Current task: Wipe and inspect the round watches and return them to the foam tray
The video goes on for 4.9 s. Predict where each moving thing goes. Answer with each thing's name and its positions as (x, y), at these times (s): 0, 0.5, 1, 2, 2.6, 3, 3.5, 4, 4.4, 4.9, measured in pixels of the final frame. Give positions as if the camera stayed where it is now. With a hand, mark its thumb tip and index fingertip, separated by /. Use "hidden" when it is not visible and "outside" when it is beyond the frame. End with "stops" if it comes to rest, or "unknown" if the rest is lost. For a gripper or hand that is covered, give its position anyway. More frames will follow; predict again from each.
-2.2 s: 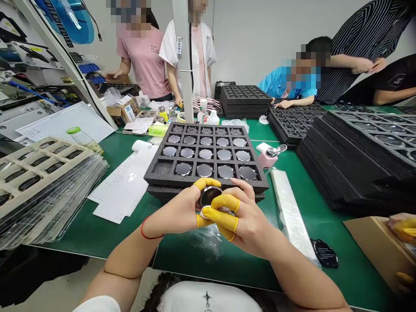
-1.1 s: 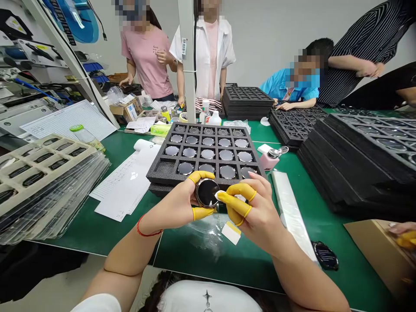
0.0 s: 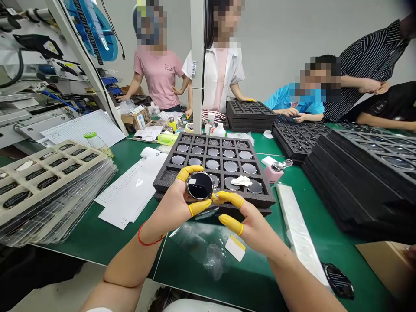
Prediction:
round black watch: (200, 185) (206, 192) (210, 196) (196, 182) (207, 193) (208, 194) (206, 185) (208, 192) (204, 184) (224, 211)
small white wiping cloth: (241, 181) (236, 181) (216, 208) hidden (223, 236) stops
clear plastic backing strip: (206, 213) hidden hidden (207, 215) (220, 213) (220, 213) (214, 208) (218, 214) (219, 210) hidden
round clear protective film: hidden hidden hidden hidden hidden hidden hidden (218, 215) (231, 220) (229, 213)
left hand: (213, 201)/(203, 171) (220, 209)/(212, 179) (220, 212)/(216, 182) (210, 196)/(197, 167) (219, 210)/(212, 181) (220, 211)/(213, 182) (220, 196)/(210, 173) (223, 207)/(214, 180) (218, 196)/(209, 174) (232, 230)/(235, 201)
right hand: (220, 215)/(215, 198) (240, 181)/(233, 181) (227, 215)/(214, 215) (221, 214)/(214, 195) (227, 211)/(223, 194) (226, 211)/(223, 212) (248, 213)/(247, 205) (229, 212)/(225, 211) (249, 221)/(245, 224) (239, 205)/(238, 209)

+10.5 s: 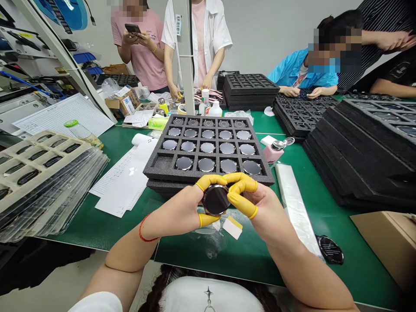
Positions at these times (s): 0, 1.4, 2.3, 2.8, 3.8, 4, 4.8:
round black watch: (216, 199) (222, 200) (182, 162) (165, 161) stops
round black watch: (208, 123) (208, 123) (208, 123) (208, 123) (199, 109) (195, 157) (219, 210)
clear plastic backing strip: hidden hidden (65, 254) (7, 247) (161, 201) (184, 209) (178, 217)
left hand: (222, 216)/(232, 191) (228, 218)/(234, 194) (63, 213)/(73, 173) outside (160, 167)/(175, 162) (189, 187)/(203, 166) (229, 232)/(235, 215)
right hand: (226, 194)/(229, 200) (214, 190)/(209, 189) (178, 157)/(181, 152) (162, 160)/(163, 159) (201, 113)/(203, 106) (202, 154)/(197, 146) (228, 205)/(207, 200)

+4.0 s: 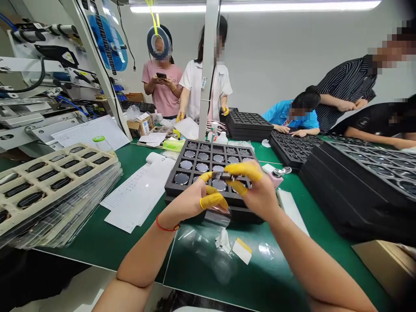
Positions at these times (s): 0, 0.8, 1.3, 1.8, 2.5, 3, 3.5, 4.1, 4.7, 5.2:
round black watch: (222, 176) (241, 223) (216, 197) (225, 205) (232, 208) (232, 209) (233, 211) (229, 207) (225, 196) (220, 190)
small white wiping cloth: (223, 240) (223, 240) (223, 240) (251, 213) (242, 207) (237, 221) (257, 209) (245, 210) (241, 229) (258, 215)
clear plastic backing strip: (217, 217) (210, 224) (206, 229) hidden hidden hidden hidden hidden hidden hidden
left hand: (228, 195)/(227, 183) (249, 244)/(253, 229) (228, 215)/(223, 184) (234, 226)/(233, 195) (245, 226)/(240, 198) (247, 233)/(245, 204) (243, 233)/(242, 201) (238, 228)/(238, 198) (236, 212)/(230, 186) (234, 205)/(224, 180)
right hand: (227, 174)/(225, 167) (247, 218)/(234, 211) (252, 233)/(243, 230) (251, 218)/(240, 209) (245, 208)/(236, 199) (239, 218)/(230, 219) (254, 206)/(249, 209) (248, 207)/(239, 205) (241, 224)/(232, 223) (257, 215)/(245, 213)

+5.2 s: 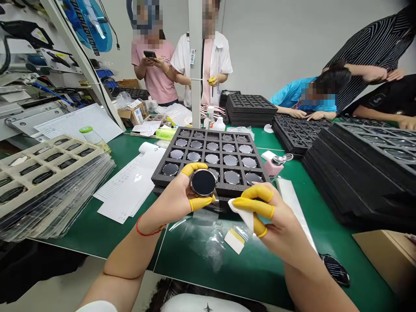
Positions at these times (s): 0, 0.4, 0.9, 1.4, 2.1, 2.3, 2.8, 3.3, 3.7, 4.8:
round black watch: (203, 182) (211, 193) (203, 177) (209, 187) (207, 182) (200, 173) (222, 199) stops
small white wiping cloth: (242, 211) (226, 211) (232, 205) (227, 224) stops
clear plastic backing strip: hidden hidden (208, 211) (217, 212) (214, 210) (214, 198) hidden hidden hidden hidden
round clear protective film: hidden hidden hidden hidden (216, 210) (229, 209) (228, 204) (225, 203) stops
left hand: (217, 199)/(210, 170) (222, 210)/(220, 179) (217, 193)/(207, 165) (220, 203)/(213, 174) (220, 196)/(213, 171) (217, 187)/(207, 165) (227, 217)/(230, 189) (228, 217)/(233, 190) stops
right hand: (244, 208)/(229, 207) (231, 207)/(217, 205) (236, 211)/(226, 194) (226, 204)/(224, 180) (230, 201)/(225, 204) (245, 213)/(243, 217) (238, 195)/(237, 195) (235, 196)/(231, 191) (235, 197)/(232, 197) (236, 198)/(235, 202)

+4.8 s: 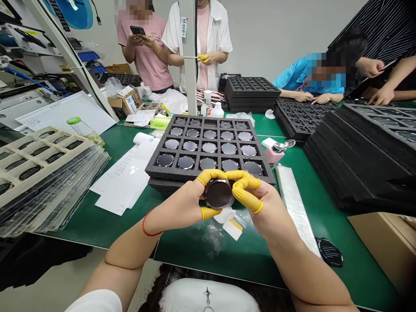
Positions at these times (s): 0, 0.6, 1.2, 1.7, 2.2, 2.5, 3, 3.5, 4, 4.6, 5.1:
left hand: (226, 208)/(230, 181) (225, 209)/(230, 181) (224, 209)/(229, 182) (224, 209)/(229, 181) (225, 209)/(229, 180) (225, 210)/(229, 182) (226, 211)/(230, 180) (225, 210)/(227, 180) (232, 213)/(232, 184) (225, 203)/(222, 175) (224, 206)/(223, 180)
right hand: (232, 189)/(231, 193) (232, 189)/(231, 191) (233, 190)/(229, 187) (231, 190)/(232, 194) (229, 189)/(231, 194) (229, 191)/(230, 193) (228, 191)/(230, 194) (215, 198)/(222, 178) (225, 180)/(224, 199) (223, 188)/(214, 183) (226, 187)/(221, 190)

